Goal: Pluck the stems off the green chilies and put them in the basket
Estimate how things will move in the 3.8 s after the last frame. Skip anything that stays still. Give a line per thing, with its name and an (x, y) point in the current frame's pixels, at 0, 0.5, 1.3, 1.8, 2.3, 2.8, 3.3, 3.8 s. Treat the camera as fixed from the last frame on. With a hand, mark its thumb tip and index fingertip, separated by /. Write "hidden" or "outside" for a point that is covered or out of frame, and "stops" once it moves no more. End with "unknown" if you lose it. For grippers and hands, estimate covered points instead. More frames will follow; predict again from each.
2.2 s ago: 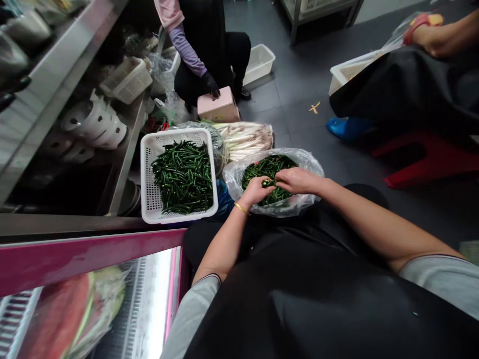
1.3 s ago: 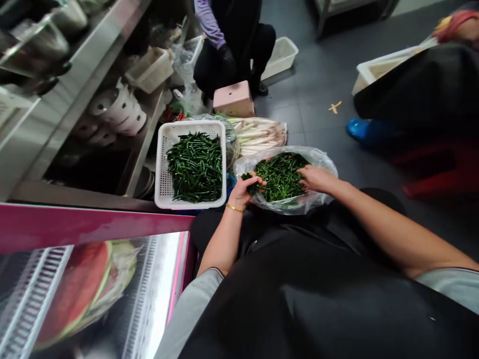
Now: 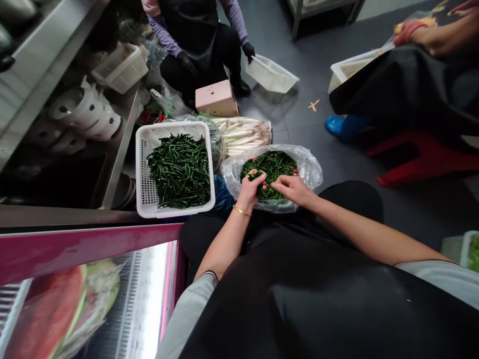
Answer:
handful of green chilies: (254, 179) (265, 186) (258, 180) (258, 181) (241, 187) (242, 188) (253, 176) (257, 190)
left hand: (267, 175)/(262, 176) (269, 180)/(264, 176) (272, 175)/(266, 175) (272, 184)/(264, 181) (249, 177)/(248, 174) (251, 181)/(252, 177) (270, 177)/(265, 173) (269, 192)/(263, 185)
right hand: (272, 186)/(279, 191) (282, 174)/(289, 188) (277, 186)/(280, 194) (273, 180)/(279, 182) (280, 191)/(282, 183) (282, 185)/(286, 184) (268, 176)/(272, 182) (271, 200)/(279, 200)

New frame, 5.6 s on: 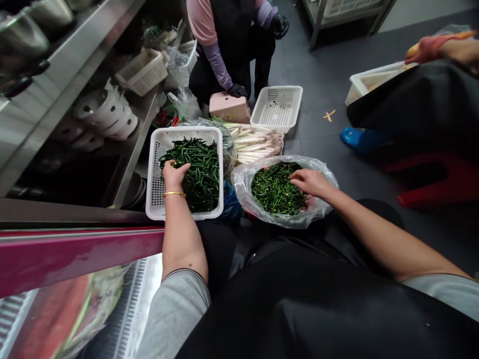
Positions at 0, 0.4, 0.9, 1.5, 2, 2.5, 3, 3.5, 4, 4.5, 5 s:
handful of green chilies: hidden hidden (283, 216) (254, 219) (269, 196) (250, 211) (263, 207) (266, 221) (282, 195) (253, 193) (277, 208)
right hand: (290, 183)/(288, 182) (277, 193)/(280, 192) (277, 208)/(290, 214) (281, 201)/(280, 197) (278, 192)/(278, 193) (283, 206)/(281, 201) (303, 178)/(302, 176) (282, 202)/(278, 200) (288, 193)/(286, 193) stops

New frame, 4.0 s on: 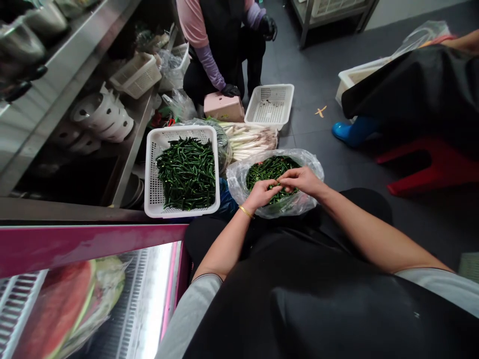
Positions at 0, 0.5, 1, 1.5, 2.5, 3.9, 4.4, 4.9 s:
handful of green chilies: (273, 185) (245, 184) (269, 198) (255, 198) (261, 177) (258, 191) (256, 190) (274, 184)
left hand: (284, 188)/(282, 191) (245, 168)/(248, 177) (279, 195)/(274, 200) (264, 185)/(264, 190) (274, 179)/(271, 181) (266, 179)/(267, 182) (269, 189)/(264, 191) (285, 185)/(282, 185)
right hand: (278, 183)/(277, 183) (283, 184)/(278, 182) (282, 183)/(279, 184) (282, 183)/(279, 181) (274, 172)/(277, 173) (281, 174)/(281, 182) (292, 181)/(293, 180) (284, 179)/(277, 174)

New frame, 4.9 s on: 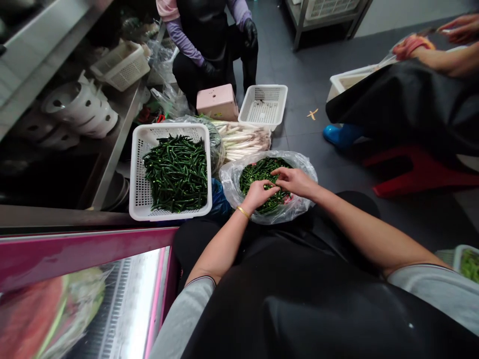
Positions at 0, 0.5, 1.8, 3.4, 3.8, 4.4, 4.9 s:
handful of green chilies: (268, 186) (267, 184) (264, 190) (260, 190) (255, 184) (269, 183) (247, 184)
left hand: (279, 188)/(276, 187) (280, 185)/(276, 189) (271, 180)/(271, 185) (267, 180)/(265, 184) (268, 182)/(258, 180) (276, 187)/(276, 183) (255, 172)/(254, 178)
right hand: (278, 182)/(271, 176) (278, 183)/(276, 186) (279, 182)/(283, 181) (276, 193)/(277, 194) (283, 184)/(285, 185) (279, 181)/(280, 180) (283, 193)/(283, 192)

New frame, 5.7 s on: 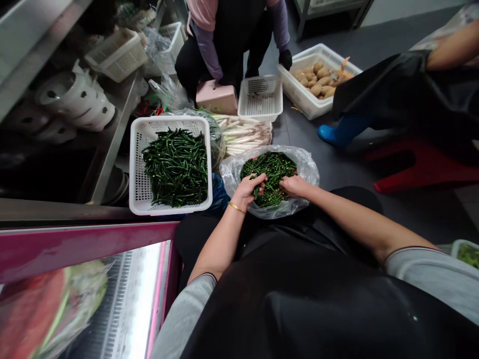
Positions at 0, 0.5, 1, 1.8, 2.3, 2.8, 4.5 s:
handful of green chilies: (256, 185) (259, 189) (252, 186) (253, 185) (258, 176) (257, 176) (254, 166)
left hand: (266, 174)/(264, 181) (272, 176)/(266, 183) (263, 178)/(259, 178) (264, 182)/(259, 182) (272, 179)/(266, 176) (272, 181)/(265, 179) (264, 165)/(261, 163)
right hand: (283, 189)/(285, 188) (271, 188)/(272, 192) (285, 186)/(287, 185) (286, 186)/(285, 184) (287, 181)/(285, 181) (273, 171)/(275, 174) unknown

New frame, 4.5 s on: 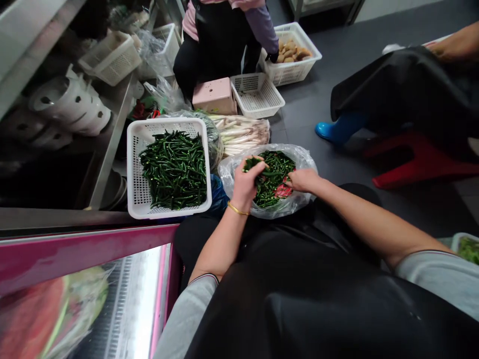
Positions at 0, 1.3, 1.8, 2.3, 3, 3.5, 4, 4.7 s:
handful of green chilies: (252, 166) (243, 182) (249, 177) (256, 180) (254, 184) (257, 177) (231, 200) (242, 199)
left hand: (262, 165)/(259, 163) (250, 172)/(247, 174) (260, 172)/(254, 175) (267, 178)/(260, 180) (266, 180)/(261, 181) (270, 181)/(266, 181) (239, 188)/(237, 191) (251, 201)/(248, 199)

